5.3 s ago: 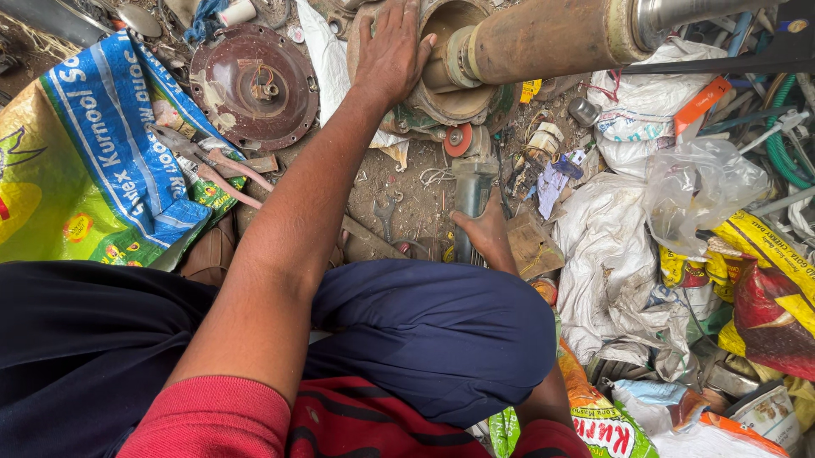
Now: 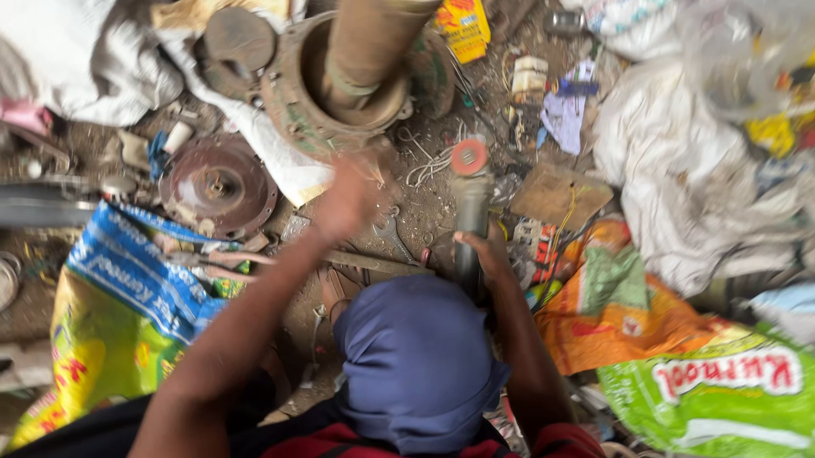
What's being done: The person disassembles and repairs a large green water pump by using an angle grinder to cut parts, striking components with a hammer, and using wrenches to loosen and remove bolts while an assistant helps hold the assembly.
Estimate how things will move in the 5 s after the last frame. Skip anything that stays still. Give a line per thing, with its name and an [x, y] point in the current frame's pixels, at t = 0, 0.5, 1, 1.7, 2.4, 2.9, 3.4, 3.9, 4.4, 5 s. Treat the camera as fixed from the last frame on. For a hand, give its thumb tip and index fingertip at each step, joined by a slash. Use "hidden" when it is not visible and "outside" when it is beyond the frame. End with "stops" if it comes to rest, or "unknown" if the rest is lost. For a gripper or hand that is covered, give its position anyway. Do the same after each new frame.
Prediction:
angle grinder with red disc: [471, 204] [487, 191] [489, 182] [469, 175] stops
pink-handled pliers: [214, 263] [214, 263] [214, 263] [214, 263] [214, 263] [216, 257] [371, 221] [390, 196] [411, 182] [401, 178]
left hand: [384, 193]/[378, 176] [436, 264]/[466, 257] [292, 247]/[310, 247] [52, 293]/[54, 269] [98, 289]/[108, 263] [83, 266]/[109, 253] [3, 289]/[28, 273] outside/[23, 277] outside/[12, 285] outside/[16, 273]
right hand: [459, 234]/[466, 214] [477, 206]/[457, 199] [477, 179]/[475, 179] [458, 169]/[467, 170] [330, 279]/[328, 260] [275, 261]/[242, 248] [378, 248]/[363, 227] [407, 217]/[387, 191] [435, 185]/[431, 187] [417, 190]/[392, 188]

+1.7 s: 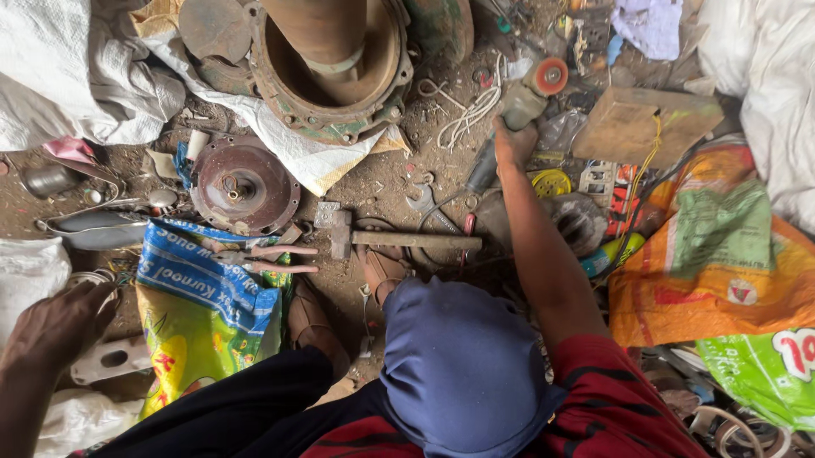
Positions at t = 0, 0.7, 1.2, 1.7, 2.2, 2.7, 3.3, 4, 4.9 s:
angle grinder with red disc: [512, 121] [498, 135] stops
pink-handled pliers: [259, 258] [259, 258] [243, 255] [385, 205] [399, 178] [424, 156] [408, 157] [418, 159] [427, 163]
left hand: [114, 307]/[113, 284] [144, 302]/[150, 276] [127, 284]/[148, 268] [80, 306]/[98, 287] [72, 309]/[97, 290] [69, 320]/[92, 297] [74, 317]/[91, 287] [423, 145]/[443, 166] [429, 147]/[436, 160]
right hand: [497, 116]/[510, 113] [346, 274]/[342, 254] [293, 258]/[258, 250] [386, 244]/[370, 220] [413, 207]/[388, 178] [447, 162]/[442, 165] [419, 177]/[392, 176] [438, 181]/[407, 174] [443, 166]/[416, 156]

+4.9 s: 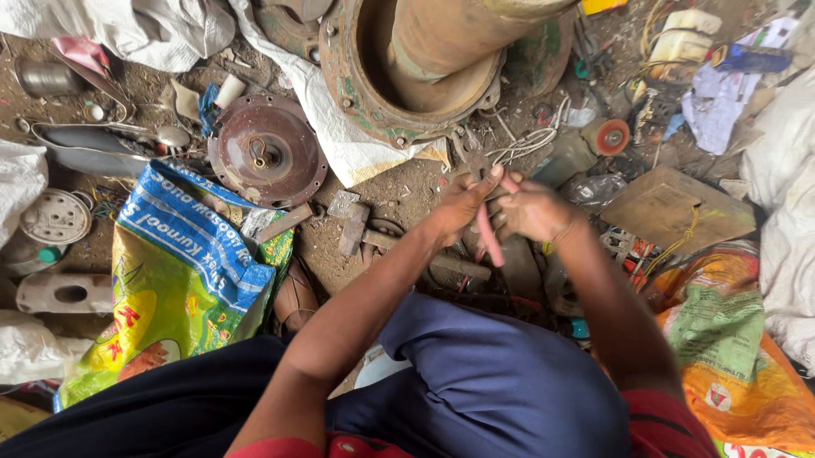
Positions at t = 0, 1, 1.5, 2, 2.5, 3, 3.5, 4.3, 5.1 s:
pink-handled pliers: [484, 182] [463, 211] [452, 225] [450, 187] [459, 186] [493, 173] [496, 155] [474, 208] [473, 178]
left hand: [497, 170]/[496, 182] [452, 146]/[441, 142] [408, 215]/[397, 201] [433, 208]/[427, 190] [441, 194]/[446, 208] [498, 158]/[523, 159] [494, 154]/[515, 147] [453, 225]/[455, 220] [461, 195]/[464, 196]
right hand: [510, 195]/[480, 175] [421, 248]/[419, 240] [459, 262]/[446, 235] [453, 223]/[449, 203] [482, 208]/[454, 207] [532, 164]/[520, 160] [500, 177]/[526, 114] [481, 238]/[475, 237] [484, 194]/[487, 194]

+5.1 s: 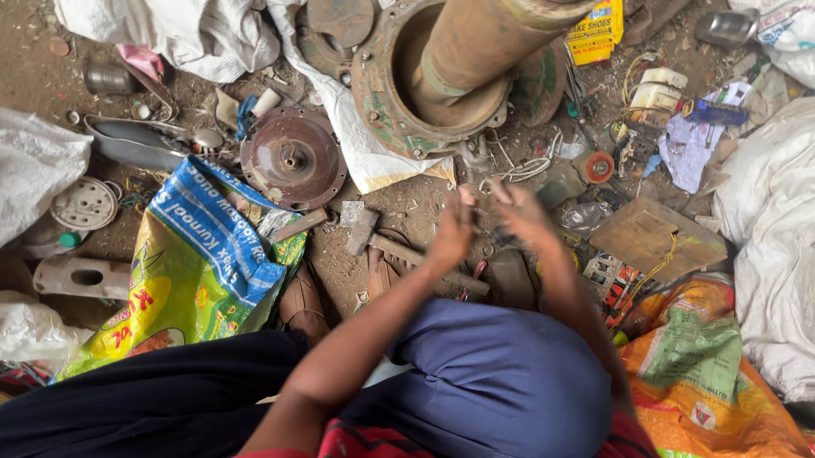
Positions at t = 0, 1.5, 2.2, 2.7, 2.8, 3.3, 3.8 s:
pink-handled pliers: [481, 184] [497, 180] [516, 152] [550, 128] [528, 143] [501, 143] [497, 140]
left hand: [471, 197]/[473, 201] [498, 205]/[502, 201] [480, 197]/[474, 180] [481, 217]/[482, 213] [479, 215]/[479, 215] [461, 212]/[464, 216] [474, 212]/[475, 210]
right hand: [490, 200]/[493, 201] [496, 215]/[524, 169] [552, 169]/[557, 150] [595, 134]/[585, 112] [579, 151]/[571, 128] [559, 170]/[557, 125] [547, 150]/[561, 118]

